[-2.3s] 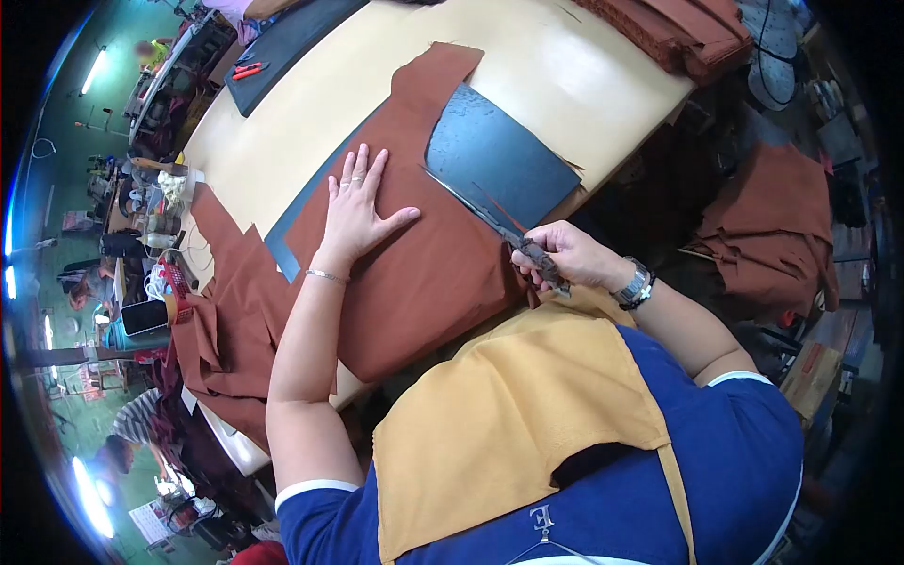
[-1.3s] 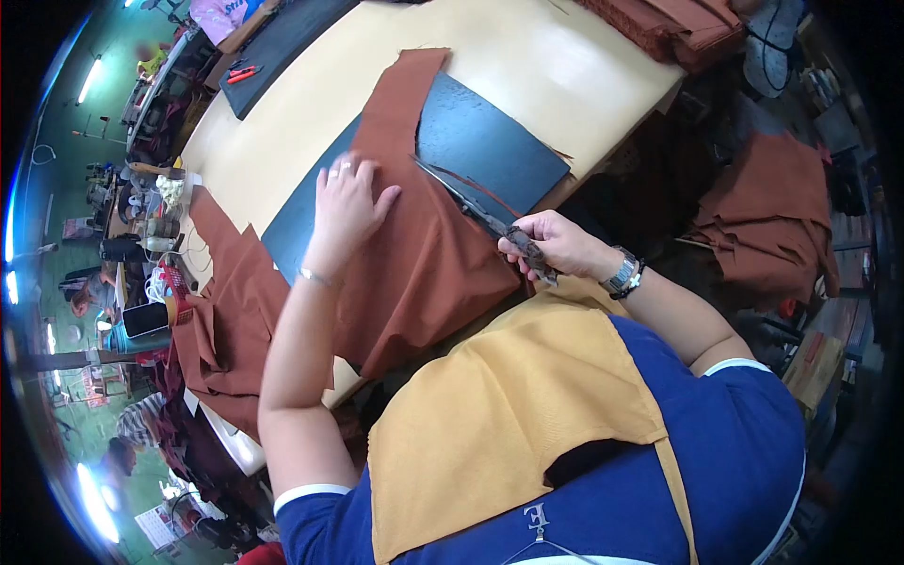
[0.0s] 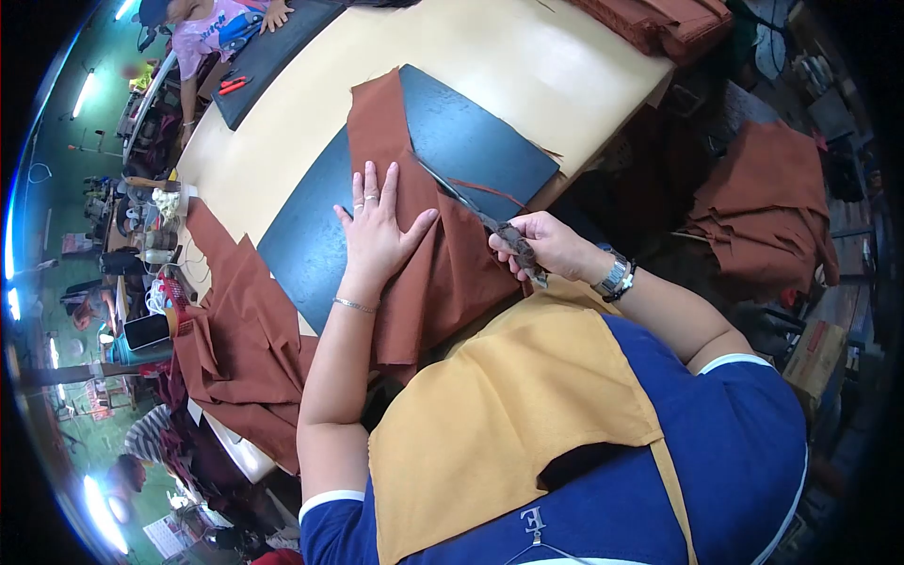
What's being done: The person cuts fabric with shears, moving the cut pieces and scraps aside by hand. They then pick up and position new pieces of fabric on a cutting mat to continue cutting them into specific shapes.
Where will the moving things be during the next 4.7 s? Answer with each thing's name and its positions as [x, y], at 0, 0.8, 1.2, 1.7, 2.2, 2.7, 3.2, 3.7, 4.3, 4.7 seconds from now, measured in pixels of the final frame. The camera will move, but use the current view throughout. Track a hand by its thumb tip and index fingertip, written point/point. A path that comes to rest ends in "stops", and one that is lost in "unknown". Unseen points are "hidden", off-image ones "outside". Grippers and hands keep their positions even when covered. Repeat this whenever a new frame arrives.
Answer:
large metal shears: [497, 229] [496, 227] [495, 224] [487, 225] [495, 202] [529, 206] [540, 210] [543, 211] [536, 206] [524, 200]
rust-brown fabric panel: [424, 247] [417, 248] [425, 248] [434, 248] [438, 244] [392, 275] [391, 287] stops
left hand: [434, 216]/[391, 167] [409, 189]/[387, 155] unknown
right hand: [496, 241]/[495, 253] [496, 241]/[502, 257] [491, 236]/[504, 256] [489, 237]/[497, 256] [510, 214]/[508, 240] [572, 205]/[564, 250] [557, 225]/[573, 241] [565, 232]/[576, 241] [548, 221]/[561, 233] [542, 214]/[558, 227]

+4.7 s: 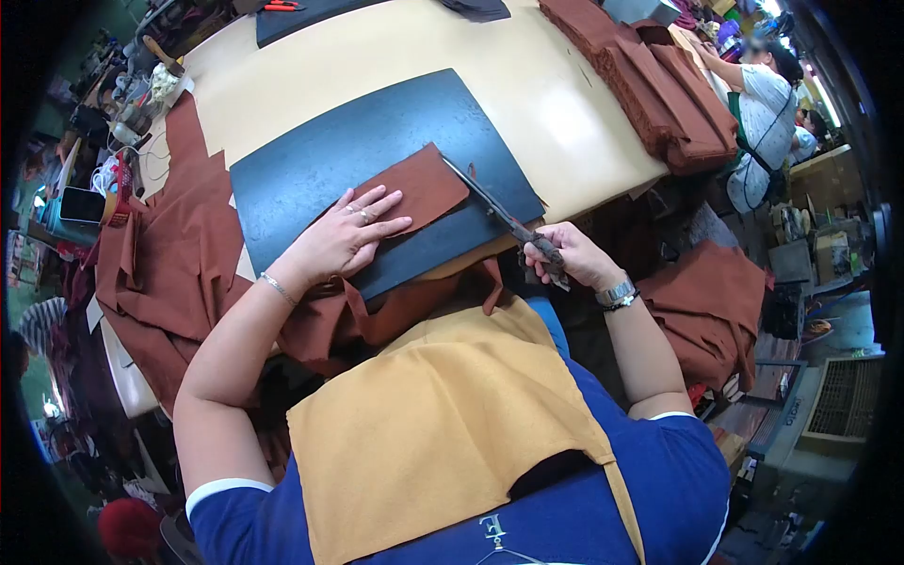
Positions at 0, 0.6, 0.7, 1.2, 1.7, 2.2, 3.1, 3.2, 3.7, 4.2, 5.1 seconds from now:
large metal shears: [514, 227] [505, 211] [502, 208] [498, 198] [590, 178] [516, 128] [526, 134] [525, 130] [524, 127] [562, 115] [625, 134]
rust-brown fabric panel: [353, 263] [354, 261] [352, 262] [350, 259] [346, 232] [368, 198] [348, 195] [326, 202] [111, 308] [185, 251] [185, 251]
thin rust-brown fabric scrap: [492, 199] [492, 199] [492, 199] [492, 199] [550, 169] [580, 158] [580, 158] [580, 158] [580, 158] [580, 158] [567, 238]
left hand: [366, 245]/[406, 221] [362, 248]/[407, 221] [364, 247]/[407, 221] [363, 247]/[407, 221] [406, 148]/[416, 113] [353, 223]/[320, 179] [280, 221]/[242, 200] [261, 230]/[243, 216] [52, 291]/[45, 299] [135, 283]/[124, 290] [432, 176]/[430, 153]
right hand: [526, 245]/[533, 262] [512, 226]/[520, 241] [511, 222]/[520, 236] [510, 214]/[520, 229] [581, 201]/[569, 204] [508, 160]/[502, 160] [517, 154]/[509, 154] [517, 154]/[509, 152] [521, 151]/[514, 152] [563, 147]/[563, 154] [590, 271]/[590, 264]

